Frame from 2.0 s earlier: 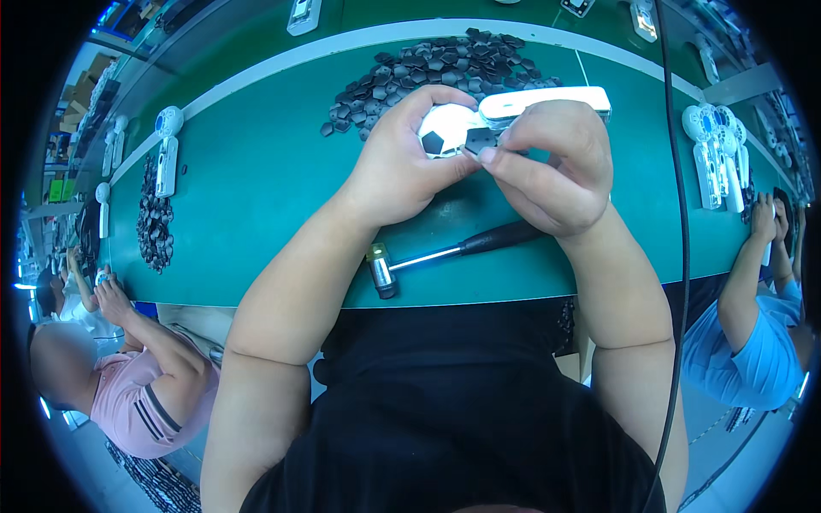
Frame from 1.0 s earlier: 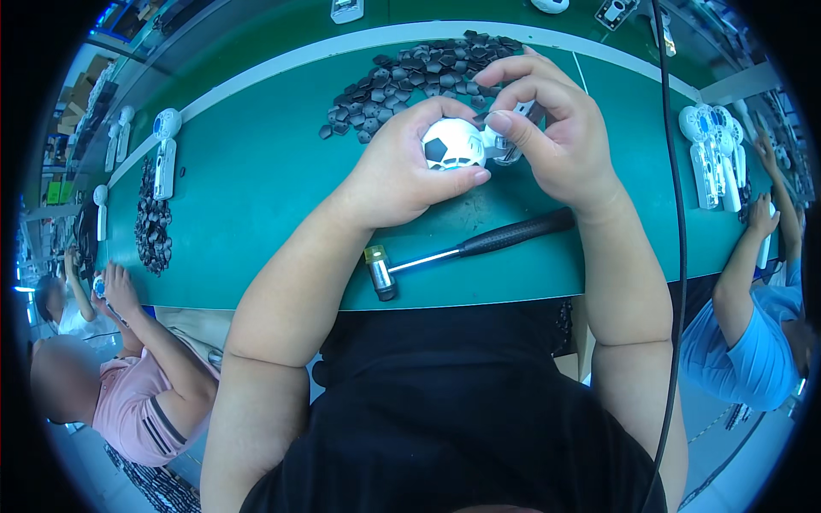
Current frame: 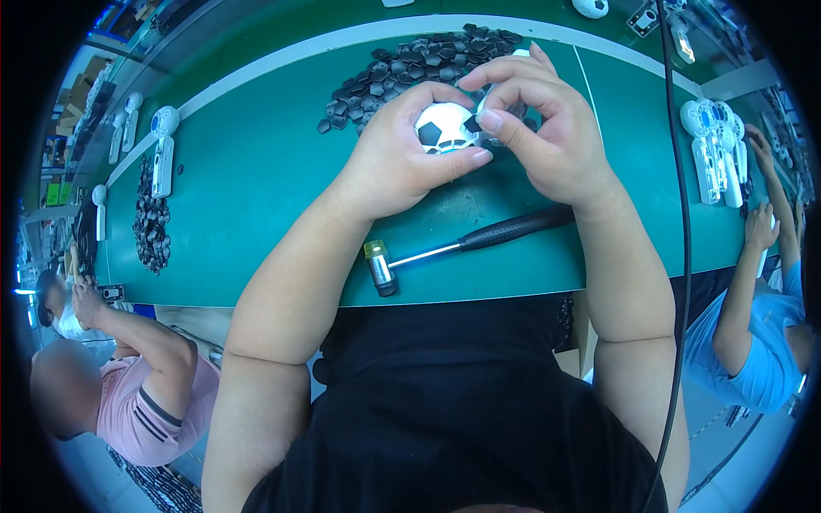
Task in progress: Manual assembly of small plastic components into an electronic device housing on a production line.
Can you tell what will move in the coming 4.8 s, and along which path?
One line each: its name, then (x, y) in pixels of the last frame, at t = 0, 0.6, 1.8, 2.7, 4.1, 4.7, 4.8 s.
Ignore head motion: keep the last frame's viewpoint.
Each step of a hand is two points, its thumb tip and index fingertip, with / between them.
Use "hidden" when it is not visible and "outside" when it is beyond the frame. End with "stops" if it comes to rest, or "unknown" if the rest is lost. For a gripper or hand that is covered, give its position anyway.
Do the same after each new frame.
white handheld fan with soccer-ball head: (475, 123) (473, 122) (472, 124) (464, 100) (487, 108) (457, 83) (450, 80)
left hand: (488, 159)/(466, 116) (493, 155)/(468, 114) (488, 162)/(463, 117) (475, 142)/(449, 92) (479, 157)/(468, 107) (399, 61)/(440, 79) (390, 56)/(435, 74)
right hand: (484, 116)/(498, 120) (486, 117)/(499, 123) (487, 113)/(500, 119) (481, 106)/(493, 110) (458, 142)/(443, 82) (466, 126)/(458, 94) (469, 128)/(460, 96)

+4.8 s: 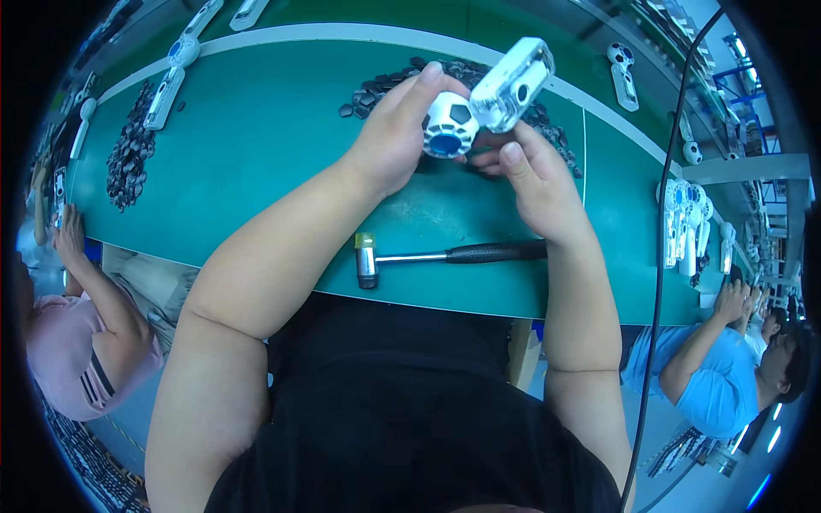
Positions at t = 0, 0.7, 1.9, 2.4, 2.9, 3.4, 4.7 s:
white handheld fan with soccer-ball head: (482, 109) (483, 99) (490, 124) (483, 155) (476, 139) (472, 151) (482, 120)
black pentagon plastic piece: hidden hidden (492, 159) (515, 135) (489, 133) (479, 149) (480, 143)
left hand: (442, 70)/(469, 99) (448, 79)/(468, 99) (459, 82)/(477, 116) (472, 99)/(489, 140) (457, 80)/(480, 124) (483, 113)/(486, 134) (485, 160)/(483, 129)
right hand: (488, 155)/(479, 125) (484, 177)/(491, 153) (487, 162)/(499, 172) (484, 141)/(506, 132) (483, 147)/(498, 141) (490, 147)/(497, 142) (484, 140)/(488, 134)

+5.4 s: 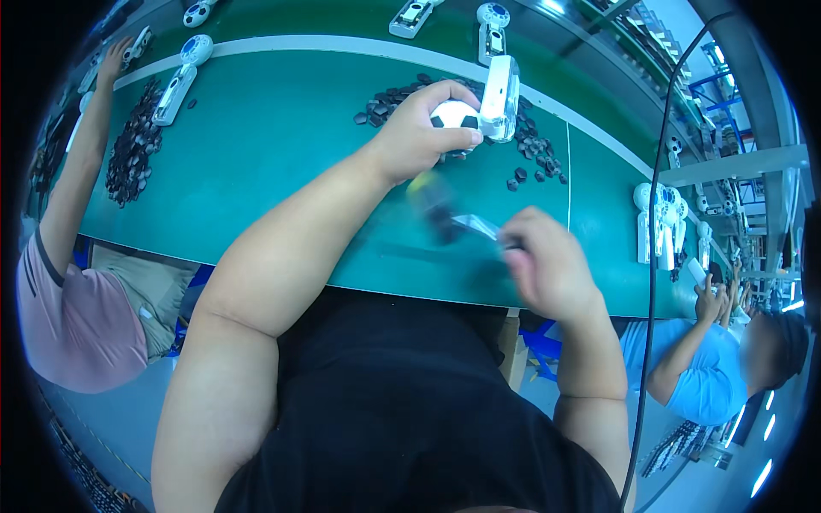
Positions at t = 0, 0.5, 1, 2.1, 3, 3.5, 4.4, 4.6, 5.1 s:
white handheld fan with soccer-ball head: (482, 113) (485, 114) (487, 110) (524, 180) (568, 45) (596, 74) stops
small mallet with black handle: (494, 232) (526, 140) (535, 150) (502, 249) stops
black pentagon plastic piece: (470, 122) (471, 121) (471, 120) (499, 181) hidden hidden hidden hidden hidden
pile of black pentagon pieces: (455, 109) (455, 109) (455, 109) (455, 109) (455, 109) (488, 121) (482, 117) stops
left hand: (481, 135)/(480, 107) (486, 137)/(482, 108) (486, 139)/(482, 108) (506, 209)/(513, 170) (477, 162)/(482, 142) (489, 102)/(490, 82) (437, 145)/(444, 118) (425, 202)/(444, 170) (434, 216)/(453, 188)
right hand: (494, 247)/(495, 227) (518, 189)/(506, 171) (528, 196)/(514, 172) (570, 163)/(554, 145) (566, 63)/(578, 49) (564, 118)/(570, 117) (513, 80)/(518, 79) (521, 68)/(530, 72) (537, 94)/(542, 91)

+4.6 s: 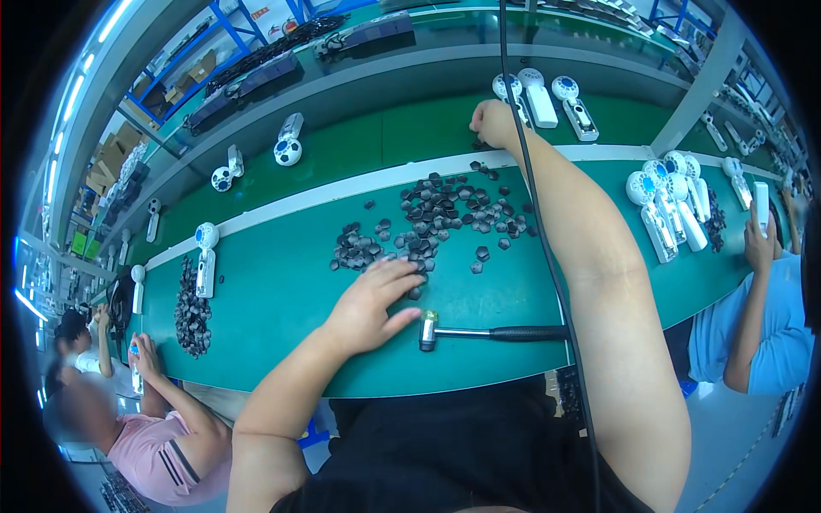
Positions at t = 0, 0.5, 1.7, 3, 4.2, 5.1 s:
white handheld fan with open handle: (511, 95) (511, 95) (511, 95) (343, 227) (359, 253) hidden
pile of black pentagon pieces: (430, 224) (426, 226) (425, 226) (395, 246) stops
left hand: (414, 314)/(419, 281) (426, 323)/(431, 294) (410, 302)/(414, 268) (286, 209)/(320, 208) (311, 235)/(346, 234) unknown
right hand: (469, 130)/(480, 128) (497, 145)/(501, 139) (527, 139)/(536, 135) (382, 270)/(388, 228) (393, 245)/(399, 234) (380, 287)/(379, 282)

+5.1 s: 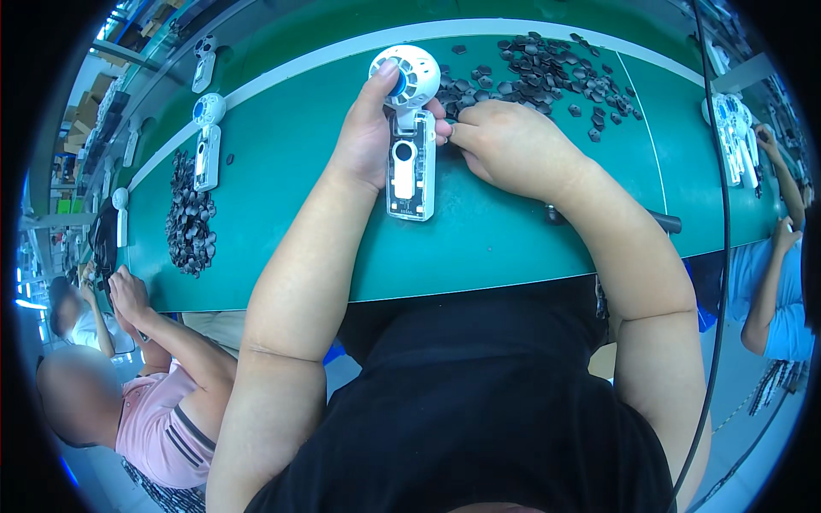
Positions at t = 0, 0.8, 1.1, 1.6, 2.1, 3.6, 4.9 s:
white handheld fan with open handle: hidden (414, 138) (420, 145) (420, 157) (429, 164) (411, 146) hidden
black pentagon plastic piece: hidden (492, 98) (463, 98) (465, 110) (472, 132) hidden hidden
right hand: (472, 148)/(469, 142) (499, 104)/(502, 98) (467, 105)/(475, 105) (464, 113)/(475, 112) (460, 136)/(433, 80) (503, 132)/(505, 126) unknown

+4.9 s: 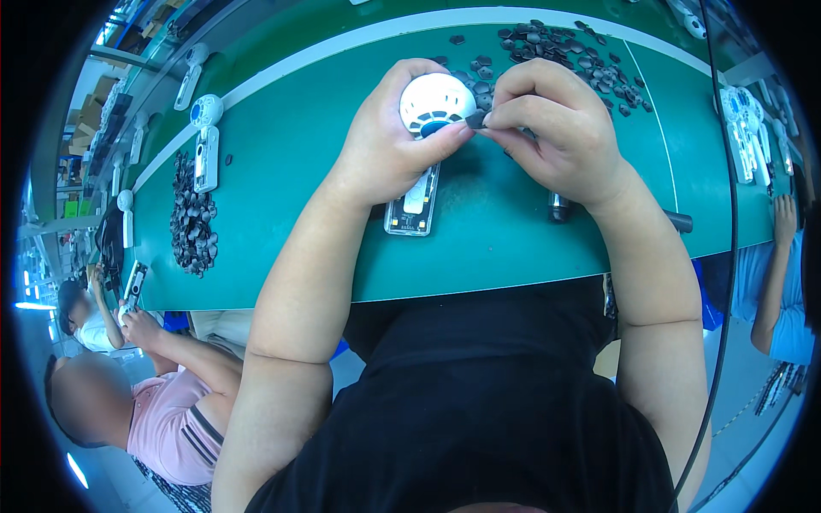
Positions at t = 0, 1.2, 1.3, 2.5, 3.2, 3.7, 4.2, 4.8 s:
white handheld fan with open handle: hidden (426, 157) (428, 157) (429, 171) (407, 146) (460, 293) (402, 55) (417, 56)
black pentagon plastic piece: hidden (497, 112) (498, 111) (470, 145) hidden hidden (385, 122) (420, 127)

